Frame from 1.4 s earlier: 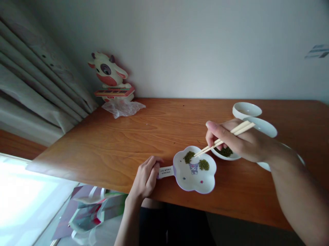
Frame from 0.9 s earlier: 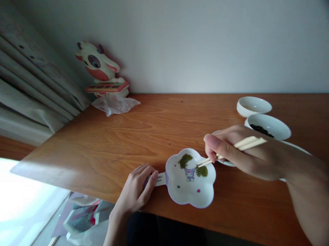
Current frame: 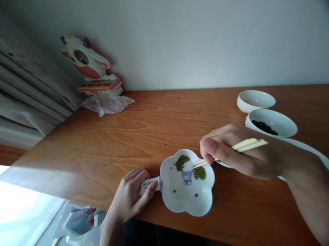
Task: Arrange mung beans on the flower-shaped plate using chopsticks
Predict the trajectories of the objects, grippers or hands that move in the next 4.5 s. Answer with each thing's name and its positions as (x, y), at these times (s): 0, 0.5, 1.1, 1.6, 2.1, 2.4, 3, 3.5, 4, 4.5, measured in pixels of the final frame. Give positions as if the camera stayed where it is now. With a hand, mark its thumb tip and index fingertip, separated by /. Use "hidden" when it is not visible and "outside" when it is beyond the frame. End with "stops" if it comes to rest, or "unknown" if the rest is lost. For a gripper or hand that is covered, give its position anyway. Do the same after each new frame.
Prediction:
pair of light wooden chopsticks: (230, 153) (229, 155) (227, 156) (226, 156) (228, 154) (227, 154) (225, 156) (229, 155) (275, 132) (226, 156)
left hand: (154, 184)/(147, 189) (154, 184)/(147, 189) (154, 184)/(148, 189) (154, 184)/(147, 189) (154, 184)/(147, 189) (154, 184)/(147, 190) (155, 183)/(147, 190) (155, 183)/(147, 189) (158, 191)/(148, 190) (163, 196)/(149, 191)
right hand: (204, 152)/(217, 166) (205, 152)/(216, 167) (203, 150)/(214, 168) (202, 150)/(213, 168) (205, 147)/(214, 166) (204, 149)/(215, 164) (204, 151)/(213, 166) (210, 145)/(217, 166) outside/(279, 133) (207, 145)/(212, 168)

